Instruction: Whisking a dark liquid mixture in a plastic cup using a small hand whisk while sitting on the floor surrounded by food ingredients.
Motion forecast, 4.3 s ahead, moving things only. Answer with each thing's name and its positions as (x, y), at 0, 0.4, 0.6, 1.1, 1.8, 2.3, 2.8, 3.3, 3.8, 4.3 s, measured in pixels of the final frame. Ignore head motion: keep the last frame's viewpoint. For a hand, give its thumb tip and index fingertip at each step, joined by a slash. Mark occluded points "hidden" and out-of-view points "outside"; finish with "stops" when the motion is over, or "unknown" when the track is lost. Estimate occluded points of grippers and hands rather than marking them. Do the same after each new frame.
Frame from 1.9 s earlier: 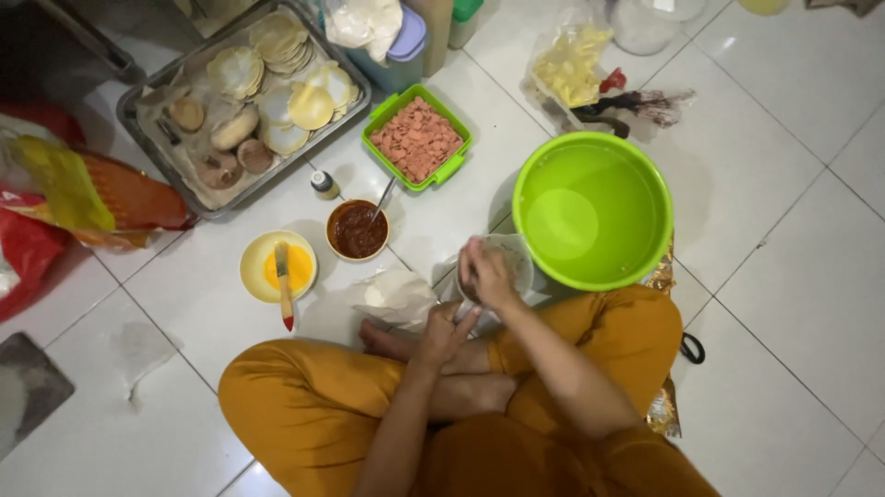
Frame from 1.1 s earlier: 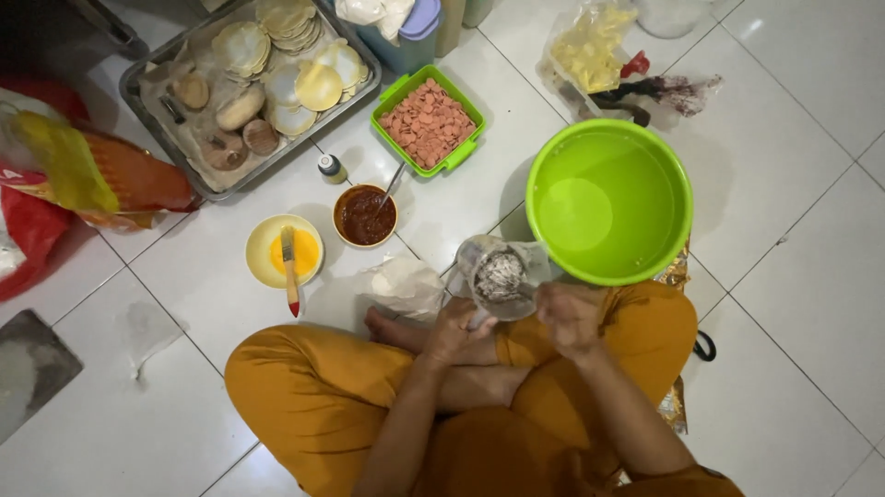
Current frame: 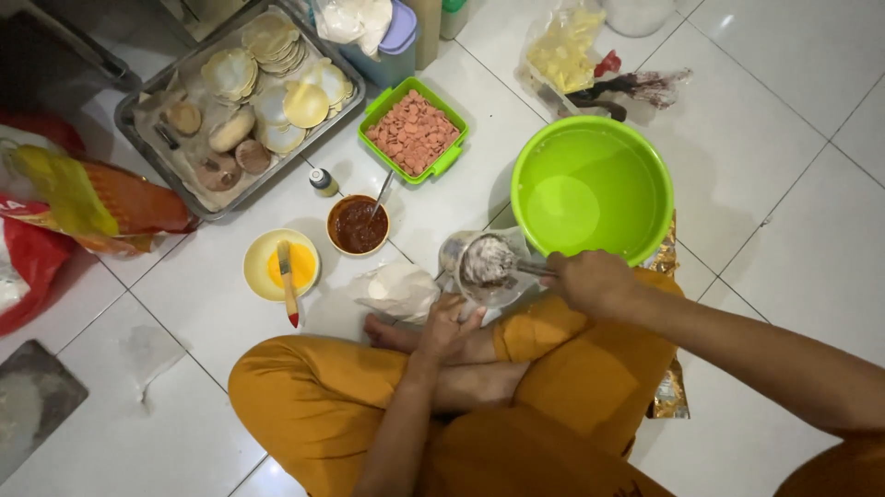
clear plastic measuring cup: (487, 268) (479, 262) (480, 264) (485, 265) (468, 258) (482, 265) (476, 262) (478, 266) (473, 258) (471, 257)
small metal hand whisk: (509, 264) (482, 266) (488, 266) (511, 259) (471, 265) (508, 259) (481, 274) (505, 256) (475, 270) (488, 243)
left hand: (487, 309)/(467, 320) (487, 307)/(467, 320) (488, 307)/(469, 315) (482, 302)/(461, 318) (462, 300)/(451, 319) (474, 305)/(457, 321) (473, 308)/(458, 322) (469, 307)/(458, 323) (465, 303)/(455, 319) (462, 293)/(451, 316)
right hand: (548, 280)/(558, 274) (507, 290)/(515, 297) (498, 283)/(519, 299) (544, 274)/(558, 281) (489, 290)/(498, 301) (540, 273)/(544, 268) (502, 289)/(504, 290) (537, 266)/(535, 257) (485, 291)/(491, 296) (499, 231)/(512, 224)

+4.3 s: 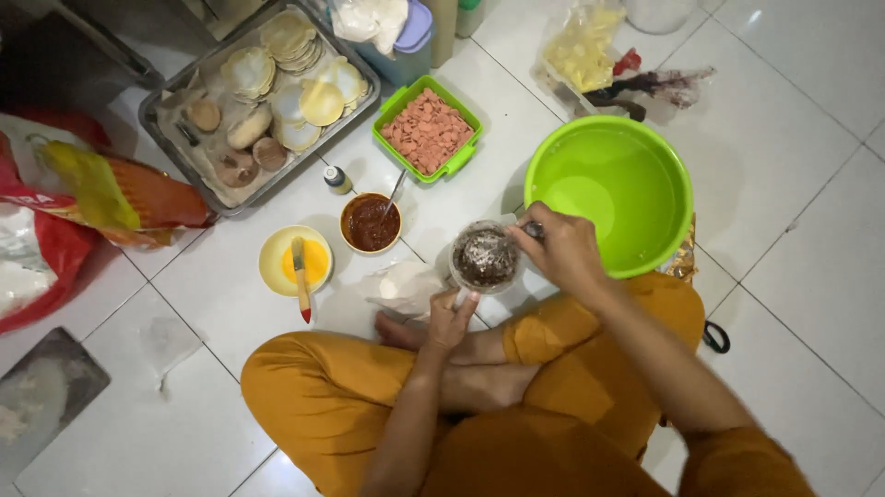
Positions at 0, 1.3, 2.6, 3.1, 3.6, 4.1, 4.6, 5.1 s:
clear plastic measuring cup: (485, 258) (465, 257) (465, 257) (465, 257) (363, 191) outside outside outside
small metal hand whisk: (503, 244) (481, 247) (466, 254) (466, 254) (367, 174) outside outside outside
small clear plastic bag of white powder: hidden (389, 288) (159, 282) (172, 284) stops
left hand: (475, 294)/(464, 317) (443, 315)/(420, 308) (70, 274)/(71, 273) (150, 273)/(90, 254) (399, 328)/(399, 306) outside/(58, 418) outside outside
right hand: (514, 234)/(527, 227) (506, 255)/(506, 241) (461, 294)/(455, 291) (494, 280)/(490, 295) (413, 311)/(416, 298) (125, 406)/(91, 371) outside outside

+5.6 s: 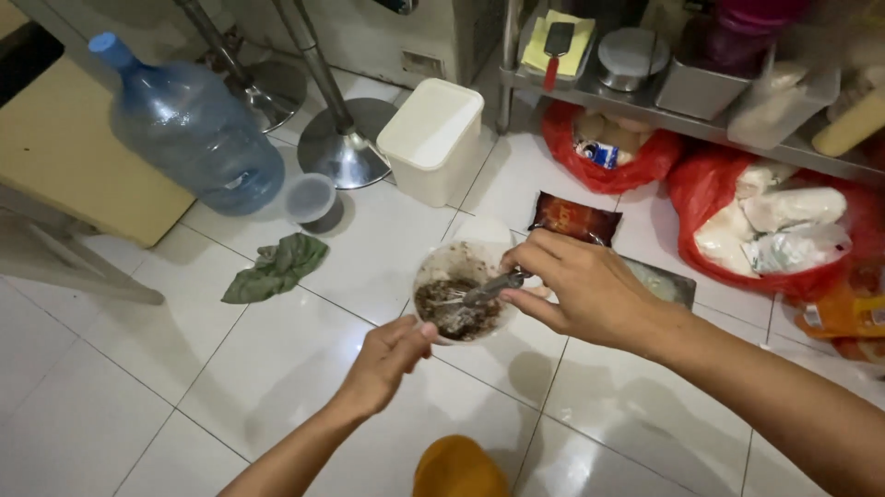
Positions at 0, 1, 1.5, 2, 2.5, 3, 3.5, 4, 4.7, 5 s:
clear plastic measuring cup: (463, 291) (235, 89) outside outside outside outside outside (45, 84) (433, 313) outside
small metal hand whisk: (484, 291) (240, 67) outside outside outside outside outside outside (422, 314) outside
left hand: (427, 329)/(426, 360) (189, 117)/(209, 155) outside outside outside outside outside outside (348, 296)/(307, 294) (621, 489)/(547, 436)
right hand: (513, 293)/(512, 270) (229, 51)/(233, 37) outside outside outside outside outside outside outside unknown

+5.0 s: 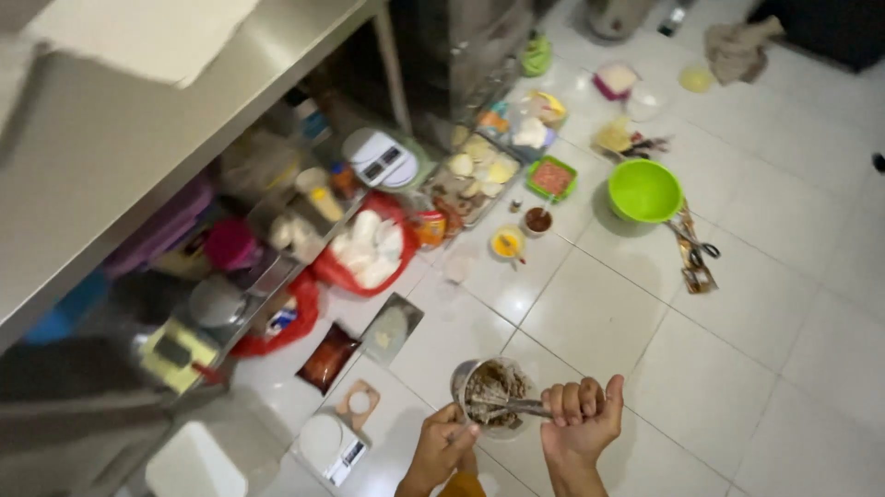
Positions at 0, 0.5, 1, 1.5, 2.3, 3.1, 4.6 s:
clear plastic measuring cup: (495, 396) (595, 238) (597, 188) (577, 201) (575, 233) (588, 247) (561, 268)
small metal hand whisk: (514, 403) (623, 229) (625, 141) (584, 186) (572, 225) (591, 239) (565, 259)
left hand: (475, 430)/(457, 450) (573, 258)/(570, 270) (590, 204)/(584, 213) (572, 215)/(569, 222) (565, 245)/(565, 253) (578, 253)/(576, 267) (551, 279)/(556, 292)
right hand: (625, 377)/(594, 414) (720, 224)/(690, 245) (657, 129)/(655, 145) (587, 178)/(591, 187) (562, 199)/(569, 210) (589, 191)/(591, 212) (584, 231)/(580, 248)

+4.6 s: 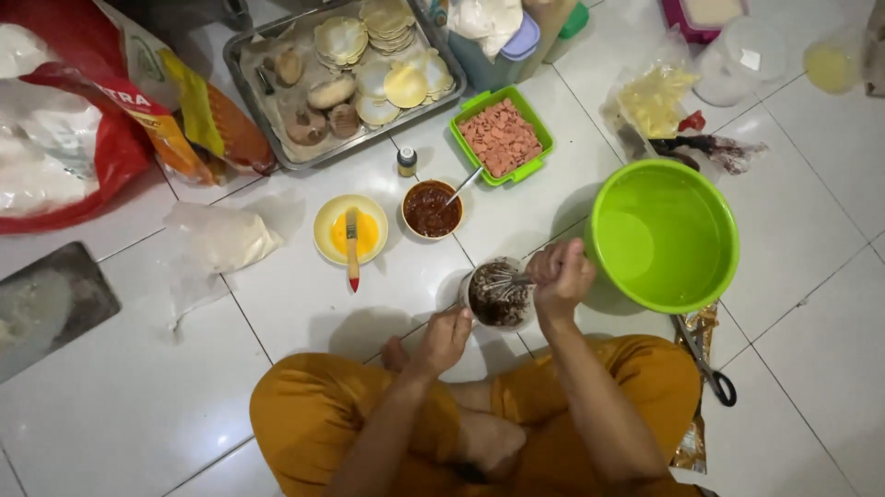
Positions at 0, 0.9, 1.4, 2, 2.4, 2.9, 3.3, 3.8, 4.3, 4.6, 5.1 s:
clear plastic measuring cup: (498, 294) (493, 298) (496, 293) (499, 299) (491, 289) (497, 294) (493, 295) (488, 294) (493, 293) (482, 281) (488, 289)
small metal hand whisk: (513, 280) (498, 289) (515, 295) (511, 297) (495, 282) (518, 294) (498, 290) (486, 292) (511, 280) (482, 271) (495, 293)
right hand: (586, 241)/(559, 274) (549, 258)/(536, 294) (560, 264)/(561, 302) (596, 261)/(569, 292) (534, 251)/(527, 288) (572, 249)/(562, 291) (531, 247)/(527, 285) (489, 254)/(503, 290) (608, 246)/(577, 277) (469, 270)/(491, 307) (514, 254)/(521, 297)

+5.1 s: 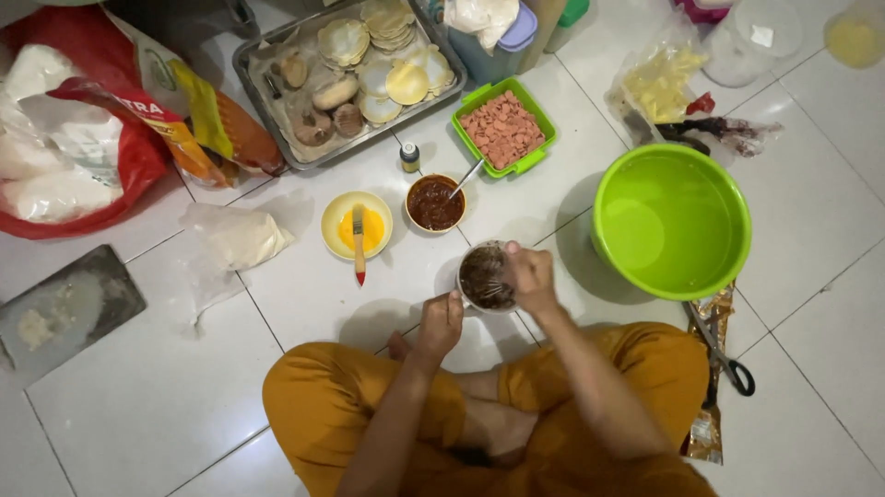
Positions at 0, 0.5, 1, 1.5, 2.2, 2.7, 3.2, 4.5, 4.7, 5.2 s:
small metal hand whisk: (495, 280) (505, 275) (503, 273) (503, 283) (518, 269) (515, 284) (508, 272) (490, 286) (499, 286) (496, 281)
right hand: (513, 242)/(521, 284) (570, 247)/(547, 283) (559, 223)/(550, 268) (541, 235)/(543, 277) (605, 223)/(594, 269) (586, 247)/(576, 288) (576, 227)/(567, 267) (497, 241)/(502, 287) (533, 233)/(526, 277) (520, 227)/(514, 276)

